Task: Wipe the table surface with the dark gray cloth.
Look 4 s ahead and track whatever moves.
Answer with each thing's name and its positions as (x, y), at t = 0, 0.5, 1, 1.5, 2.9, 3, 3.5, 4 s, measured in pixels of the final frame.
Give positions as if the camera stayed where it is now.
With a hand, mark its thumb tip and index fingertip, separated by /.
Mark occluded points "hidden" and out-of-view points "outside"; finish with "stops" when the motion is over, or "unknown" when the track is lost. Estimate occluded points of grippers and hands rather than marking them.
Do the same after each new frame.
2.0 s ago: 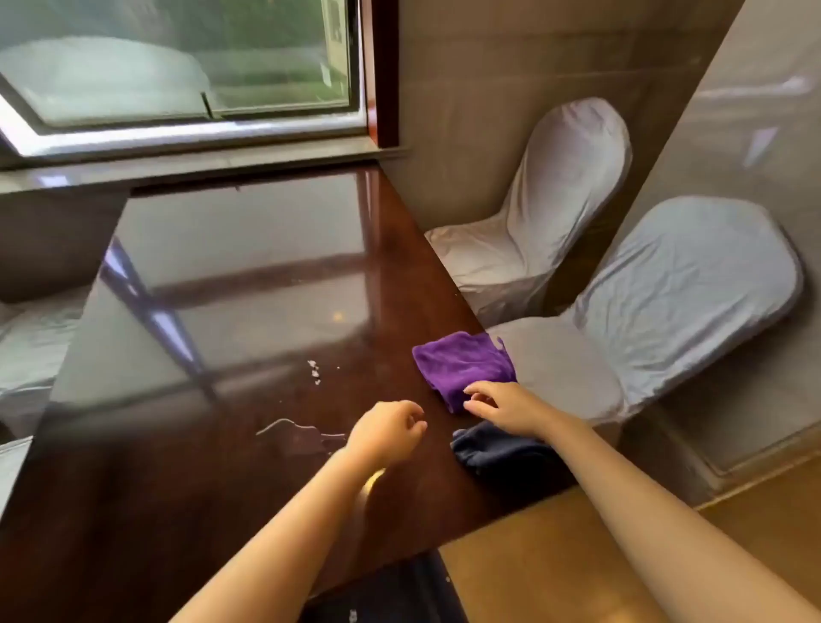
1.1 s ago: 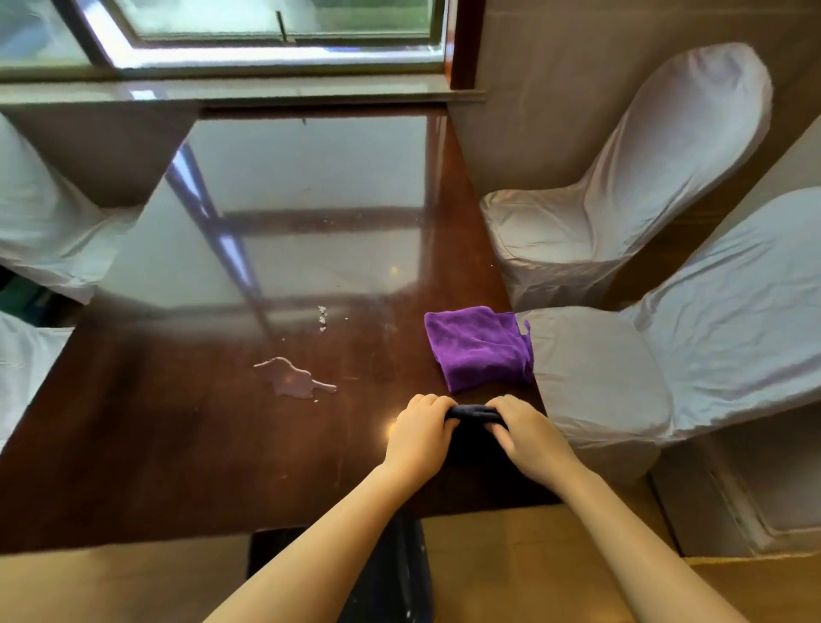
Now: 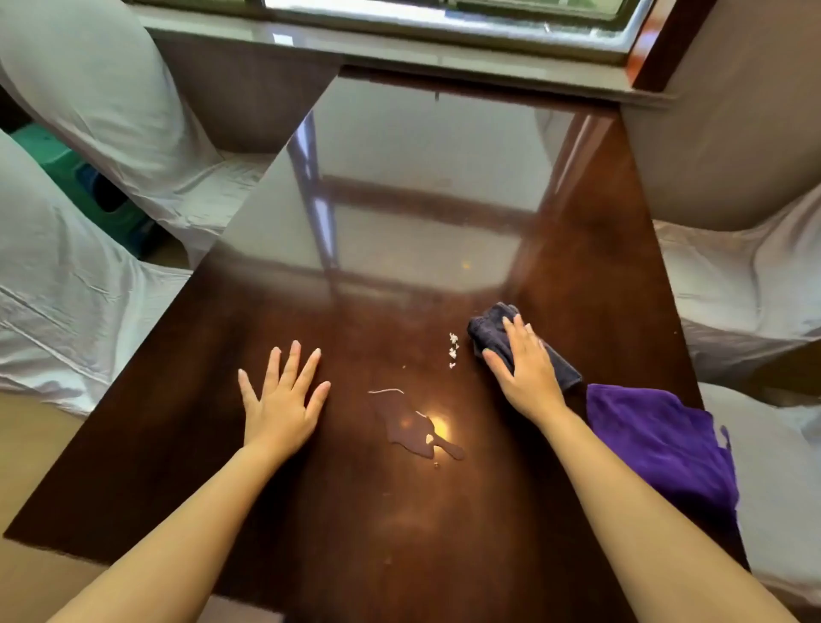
dark gray cloth: (516, 347) (448, 348) (399, 444) (384, 553) outside outside outside outside
left hand: (325, 383)/(313, 348) (326, 385)/(314, 349) (323, 384)/(314, 350) (324, 432)/(308, 389) (327, 443)/(310, 399) (327, 444)/(310, 399) (329, 444)/(312, 399) outside
right hand: (485, 354)/(504, 322) (430, 351)/(425, 326) (389, 441)/(372, 418) (363, 564)/(348, 521) outside outside outside outside

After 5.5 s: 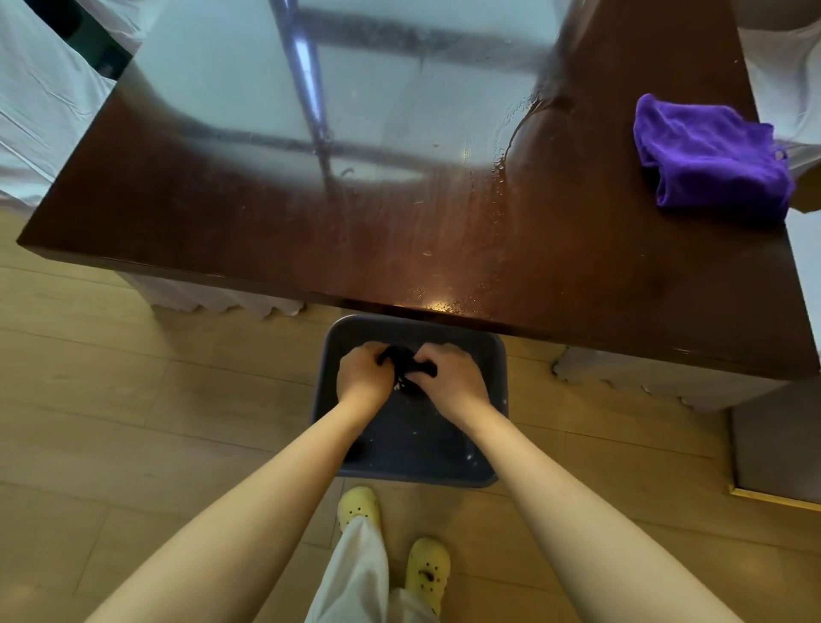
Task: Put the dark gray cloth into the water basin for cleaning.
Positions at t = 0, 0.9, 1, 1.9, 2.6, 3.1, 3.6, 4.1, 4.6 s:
dark gray cloth: (403, 365) (415, 368) (416, 360) (436, 392) (440, 374) (434, 384) (421, 377) (426, 385) (474, 369)
left hand: (385, 352)/(394, 347) (391, 356)/(397, 347) (393, 351)/(399, 341) (404, 380)/(402, 360) (396, 364)/(392, 363) (424, 361)/(429, 362) (398, 381)/(391, 342) (409, 374)/(408, 366) (459, 342)/(455, 344)
right hand: (410, 369)/(411, 365) (438, 347)/(433, 341) (441, 343)/(435, 333) (432, 346)/(424, 350) (485, 350)/(477, 347) (439, 371)/(437, 362) (442, 379)/(434, 364) (454, 375)/(449, 367) (507, 351)/(500, 341)

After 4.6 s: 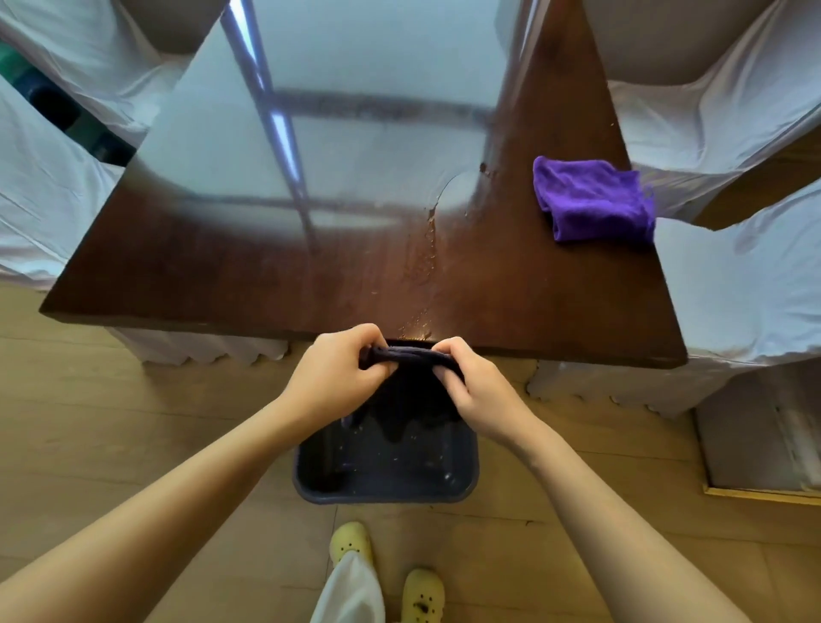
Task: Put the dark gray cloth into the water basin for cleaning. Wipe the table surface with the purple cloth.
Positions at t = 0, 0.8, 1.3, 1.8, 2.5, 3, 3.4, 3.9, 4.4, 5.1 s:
dark gray cloth: (410, 383) (612, 199) (582, 283) stops
purple cloth: (594, 200) (594, 200) (594, 200) (594, 200) (522, 172) (428, 207) (460, 143) (377, 161) (466, 138) (373, 144)
left hand: (392, 361)/(386, 362) (581, 157)/(588, 150) (554, 309)/(565, 305) (495, 182)/(486, 175) (317, 187)/(297, 162) (318, 186)/(297, 161) (318, 184)/(295, 155) (318, 183)/(297, 156) (319, 183)/(296, 154) (314, 190)/(284, 164)
right hand: (434, 366)/(428, 359) (681, 189)/(663, 162) (639, 324)/(615, 314) (590, 189)/(583, 178) (487, 168)/(490, 144) (385, 217)/(395, 185) (417, 138)/(435, 116) (340, 169)/(341, 145) (424, 130)/(442, 111) (337, 140)/(344, 120)

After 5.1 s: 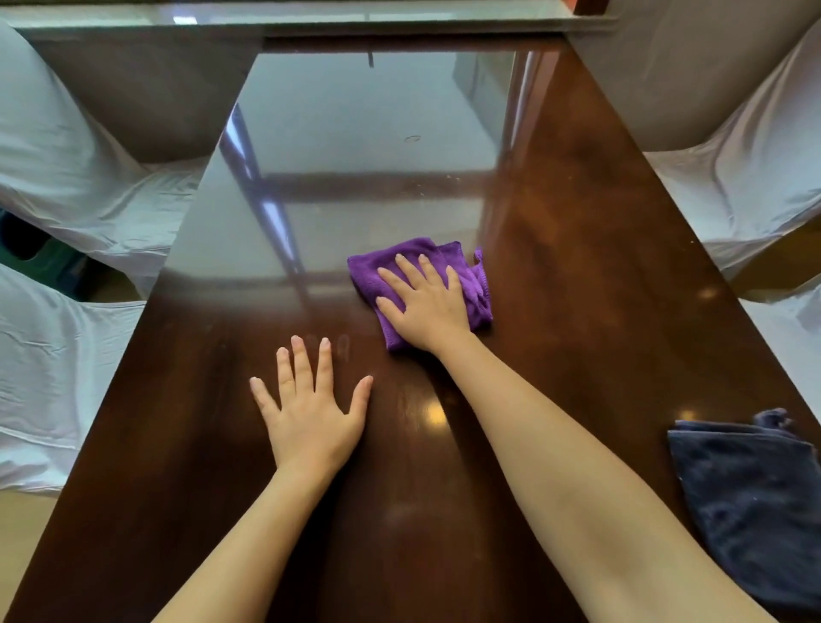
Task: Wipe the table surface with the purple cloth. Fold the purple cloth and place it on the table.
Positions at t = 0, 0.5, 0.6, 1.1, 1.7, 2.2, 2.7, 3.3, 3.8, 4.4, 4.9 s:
purple cloth: (421, 290) (535, 352) (559, 372) (507, 403) (286, 367) (473, 448) (398, 559) (583, 578) (484, 466) (465, 461) outside
left hand: (364, 378)/(319, 339) (325, 465)/(276, 414) (324, 476)/(275, 425) (312, 489)/(275, 425) (248, 495)/(211, 426) (254, 493)/(220, 425) (272, 491)/(231, 433) (319, 541)/(273, 471) stops
right hand: (380, 295)/(383, 265) (488, 351)/(493, 314) (507, 370)/(516, 330) (448, 397)/(458, 352) (244, 388)/(242, 347) (420, 441)/(440, 394) (352, 589)/(351, 513) (506, 569)/(528, 503) (422, 458)/(432, 406) (411, 458)/(417, 404) outside/(391, 596)

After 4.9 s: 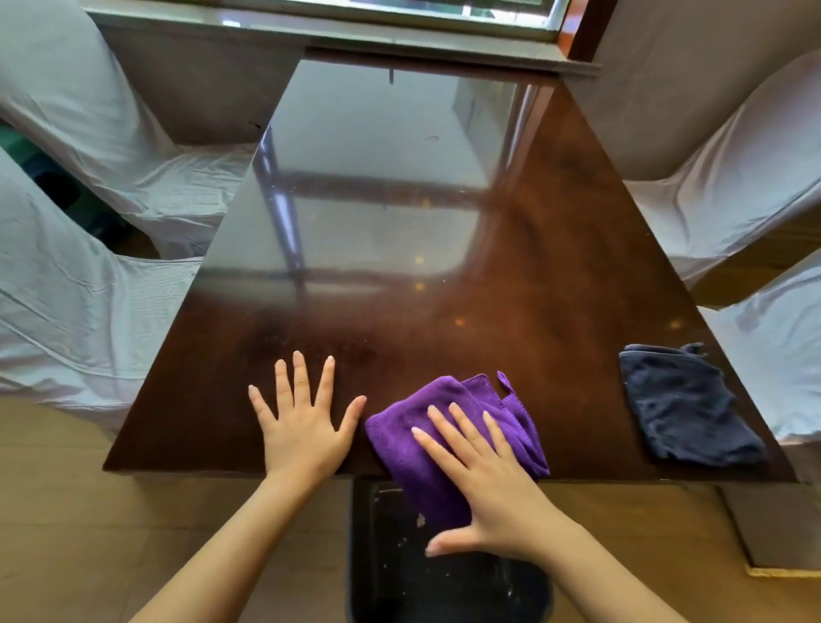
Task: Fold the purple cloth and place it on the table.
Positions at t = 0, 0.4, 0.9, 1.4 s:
purple cloth: (455, 439) (439, 433) (483, 414) (692, 244)
left hand: (360, 400)/(323, 356) (467, 546)/(465, 438) (444, 406)/(467, 371) (657, 214)/(673, 205)
right hand: (421, 541)/(420, 425) (471, 466)/(451, 419) (501, 436)/(505, 388) (721, 235)/(704, 225)

